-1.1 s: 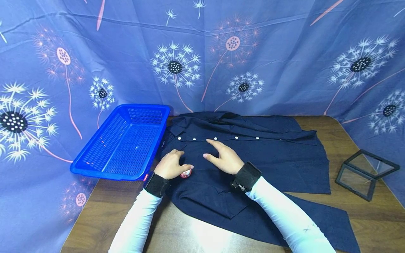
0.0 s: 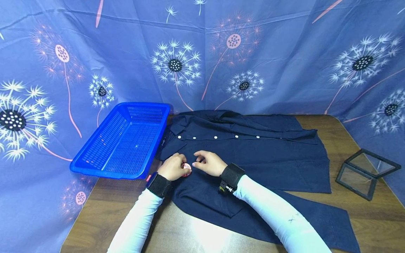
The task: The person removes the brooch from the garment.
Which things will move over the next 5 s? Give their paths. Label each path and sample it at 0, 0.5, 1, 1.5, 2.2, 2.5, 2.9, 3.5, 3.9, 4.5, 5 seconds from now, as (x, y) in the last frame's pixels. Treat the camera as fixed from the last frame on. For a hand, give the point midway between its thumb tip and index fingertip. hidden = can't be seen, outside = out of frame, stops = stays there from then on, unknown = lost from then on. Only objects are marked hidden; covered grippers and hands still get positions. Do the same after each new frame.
right hand: (197, 161) (197, 165) (195, 165) (193, 169) stops

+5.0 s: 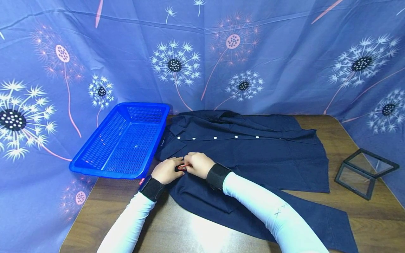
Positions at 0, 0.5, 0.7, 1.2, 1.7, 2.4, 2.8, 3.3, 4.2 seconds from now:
right hand: (191, 168) (191, 172) (190, 172) (191, 173) (192, 175) (192, 175) (193, 174) (194, 175) (190, 178)

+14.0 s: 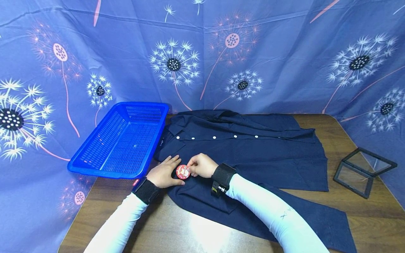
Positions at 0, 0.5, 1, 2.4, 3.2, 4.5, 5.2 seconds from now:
round red brooch: (183, 171) (185, 171) (196, 162) (237, 133) (242, 132) (238, 133) (236, 135)
right hand: (191, 172) (193, 170) (205, 162) (247, 134) (252, 134) (250, 135) (247, 137)

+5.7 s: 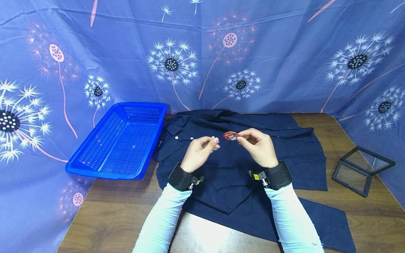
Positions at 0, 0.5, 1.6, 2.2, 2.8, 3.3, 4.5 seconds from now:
round red brooch: (231, 136) (228, 138) (223, 142) (221, 142) (221, 142) (222, 143) (225, 147)
right hand: (243, 137) (239, 139) (234, 144) (233, 145) (232, 145) (236, 141) (234, 142)

